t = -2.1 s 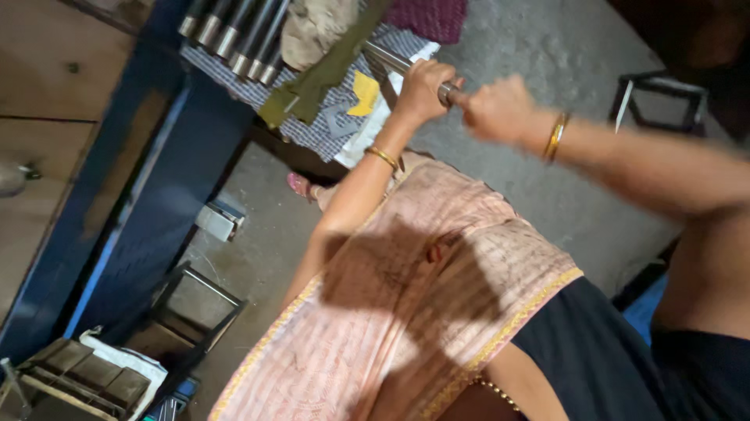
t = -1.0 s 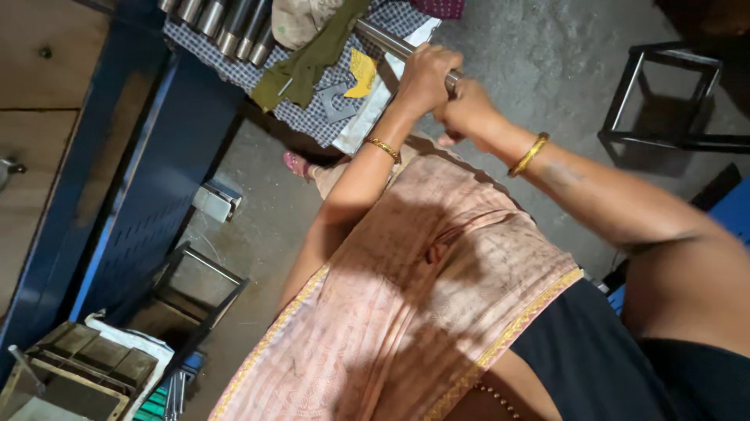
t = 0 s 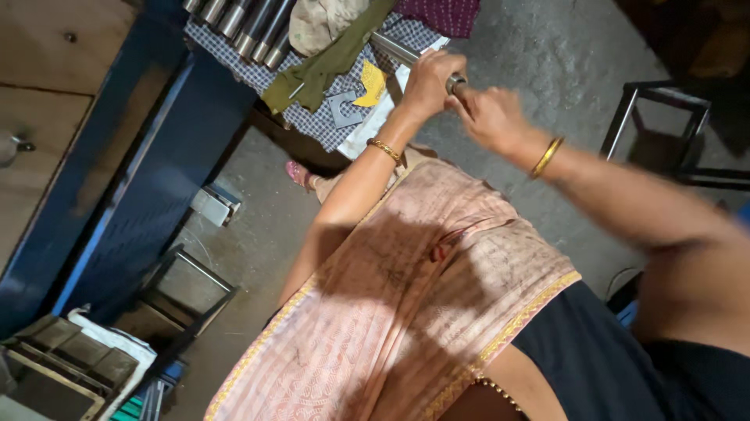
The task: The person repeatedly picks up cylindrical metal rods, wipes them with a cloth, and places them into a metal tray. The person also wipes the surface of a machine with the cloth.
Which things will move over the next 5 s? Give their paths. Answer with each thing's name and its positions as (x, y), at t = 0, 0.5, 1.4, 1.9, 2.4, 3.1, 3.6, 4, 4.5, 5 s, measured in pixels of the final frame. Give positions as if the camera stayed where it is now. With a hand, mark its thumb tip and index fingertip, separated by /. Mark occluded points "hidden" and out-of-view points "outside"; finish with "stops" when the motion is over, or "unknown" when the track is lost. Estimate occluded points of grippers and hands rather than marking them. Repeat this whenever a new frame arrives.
hollow steel tube: (414, 58) (406, 58) (413, 61) (406, 47) (361, 151) (298, 249) (307, 300) (299, 361) (299, 390) (301, 353)
small sandpaper piece: hidden hidden hidden (470, 68) (429, 64) (414, 78) (400, 91) stops
left hand: (466, 82)/(457, 77) (469, 71)/(454, 68) (458, 82)/(458, 76) (455, 57)/(450, 52) (413, 141)/(399, 145) (331, 217)/(322, 220) (330, 265)/(325, 270) (333, 313)/(315, 315) (313, 335)/(301, 338) (324, 340)/(316, 327)
right hand: (451, 96)/(460, 100) (436, 80)/(435, 96) (477, 89)/(465, 85) (478, 68)/(474, 82) (430, 65)/(431, 75) (420, 49)/(419, 28) (334, 235)/(305, 238) (333, 322)/(309, 327) (322, 339)/(304, 341) (307, 358)/(291, 353)

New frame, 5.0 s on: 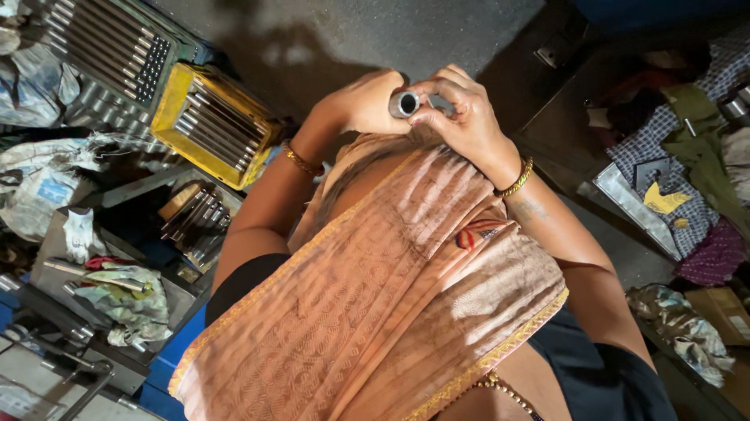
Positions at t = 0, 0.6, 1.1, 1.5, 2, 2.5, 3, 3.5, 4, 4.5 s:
hollow steel tube: (398, 102) (408, 108) (410, 114) (414, 102) (399, 96) (393, 95) (407, 115) (370, 79) (342, 58) (328, 45)
left hand: (411, 130)/(415, 114) (435, 141)/(435, 119) (449, 123)/(440, 108) (441, 117)/(432, 93) (428, 118)/(414, 102) (420, 113)/(401, 103) (438, 133)/(433, 84) (409, 88)/(388, 80) (385, 44)/(365, 39) (373, 51)/(366, 39)
right hand: (408, 118)/(412, 93) (410, 134)/(422, 102) (402, 147)/(408, 103) (400, 143)/(402, 112) (413, 150)/(392, 132) (396, 152)/(379, 139) (416, 151)/(396, 143) (404, 143)/(395, 109) (413, 116)/(404, 97) (415, 108)/(404, 88)

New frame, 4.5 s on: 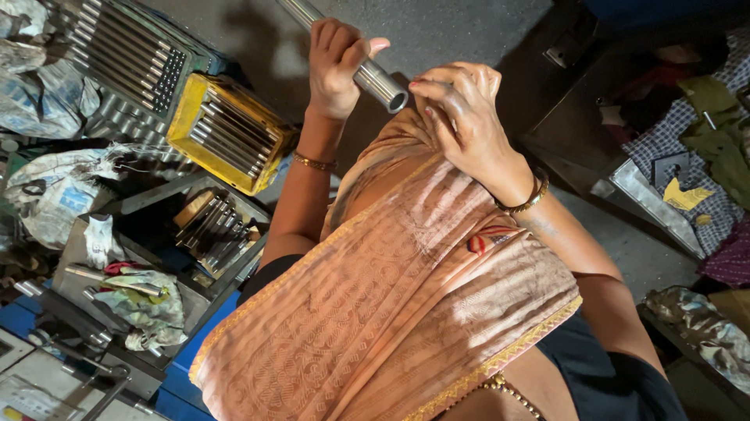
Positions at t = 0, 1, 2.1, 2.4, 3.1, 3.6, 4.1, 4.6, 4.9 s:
hollow steel tube: (340, 49) (361, 52) (371, 50) (377, 51) (382, 56) (394, 49) (470, 55) (550, 99) (572, 113)
left hand: (383, 54)/(377, 42) (390, 58)/(403, 55) (415, 55)/(386, 52) (424, 59)/(395, 52) (425, 59)/(397, 57) (430, 45)/(409, 48) outside/(427, 3) (557, 41)/(552, 58) (575, 69)/(569, 84)
right hand: (426, 108)/(415, 88) (440, 149)/(441, 135) (457, 103)/(472, 82) (465, 100)/(473, 99) (461, 104)/(472, 105) (473, 104)/(481, 106) (513, 121)/(543, 79) (545, 148)/(589, 119) (565, 159)/(608, 127)

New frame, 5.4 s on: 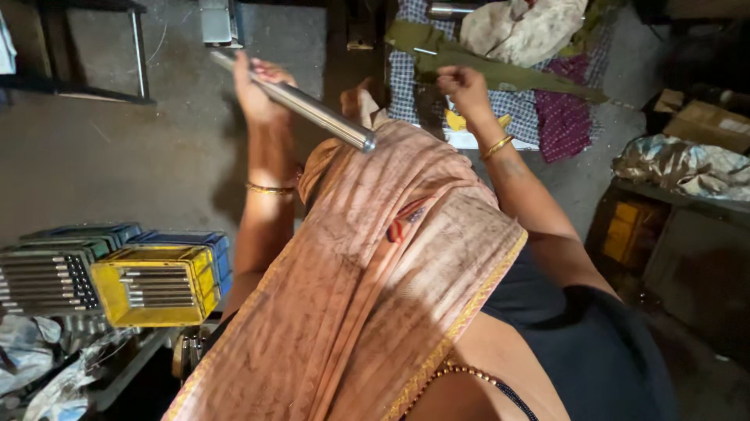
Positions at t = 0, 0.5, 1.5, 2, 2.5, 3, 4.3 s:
hollow steel tube: (293, 99) (256, 64) (266, 82) (122, 59) (158, 63) outside (243, 31)
olive green cloth swab: (504, 74) (487, 78) (555, 45) (418, 53) (446, 77) (399, 148) (418, 108)
left hand: (234, 47)/(253, 65) (223, 21)/(237, 44) (304, 76)/(303, 47) (195, 51)/(196, 26) (227, 53)/(227, 60) (244, 16)/outside (289, 5)/(294, 25)
right hand: (437, 66)/(434, 61) (563, 56)/(554, 75) (635, 24)/outside (431, 42)/(406, 19) (402, 50)/(377, 28) (359, 63)/(359, 12) (466, 45)/(419, 30)

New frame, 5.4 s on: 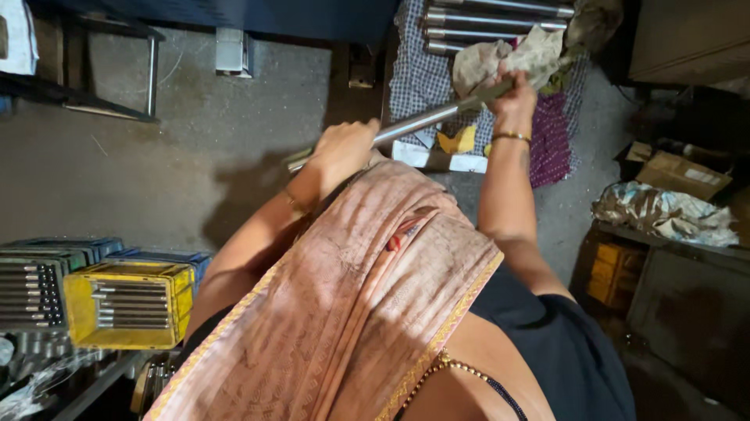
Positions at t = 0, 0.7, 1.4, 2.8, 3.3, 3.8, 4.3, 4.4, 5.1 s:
hollow steel tube: (375, 138) (245, 138) (250, 186) (137, 188) (94, 148) (58, 110) outside outside outside
olive green cloth swab: (504, 87) (497, 81) (463, 86) (463, 86) hidden hidden hidden hidden hidden
left hand: (363, 145)/(369, 133) (251, 144)/(232, 149) (264, 179)/(250, 170) (101, 186)/(123, 182) (101, 129)/(118, 125) (67, 95)/(92, 92) outside/(6, 56) outside outside
right hand: (524, 55)/(516, 56) (558, 98)/(572, 93) (267, 209)/(251, 192) (201, 193)/(163, 149) (69, 176)/(38, 150) (17, 137)/outside outside outside outside

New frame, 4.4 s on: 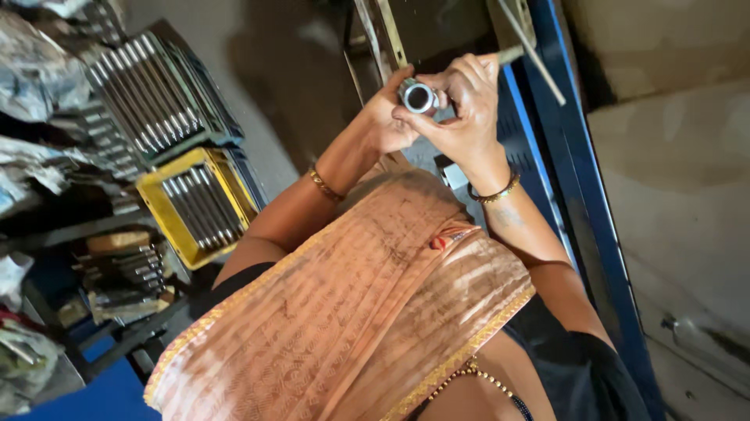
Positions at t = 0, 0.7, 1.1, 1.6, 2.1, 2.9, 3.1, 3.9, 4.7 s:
hollow steel tube: (415, 95) (396, 31) outside (351, 2) outside outside (414, 12) (407, 44) hidden
left hand: (410, 63)/(431, 81) (385, 3)/(410, 29) outside outside/(356, 4) outside (391, 2)/outside (396, 17)/(391, 21) (326, 106)/(318, 94) (356, 99)/(353, 94)
right hand: (390, 114)/(424, 87) (363, 30)/(421, 27) outside/(411, 5) (354, 10)/outside (344, 10)/(381, 3) (380, 45)/(393, 29) (426, 78)/(426, 68) (419, 86)/(430, 59) (432, 96)/(431, 79)

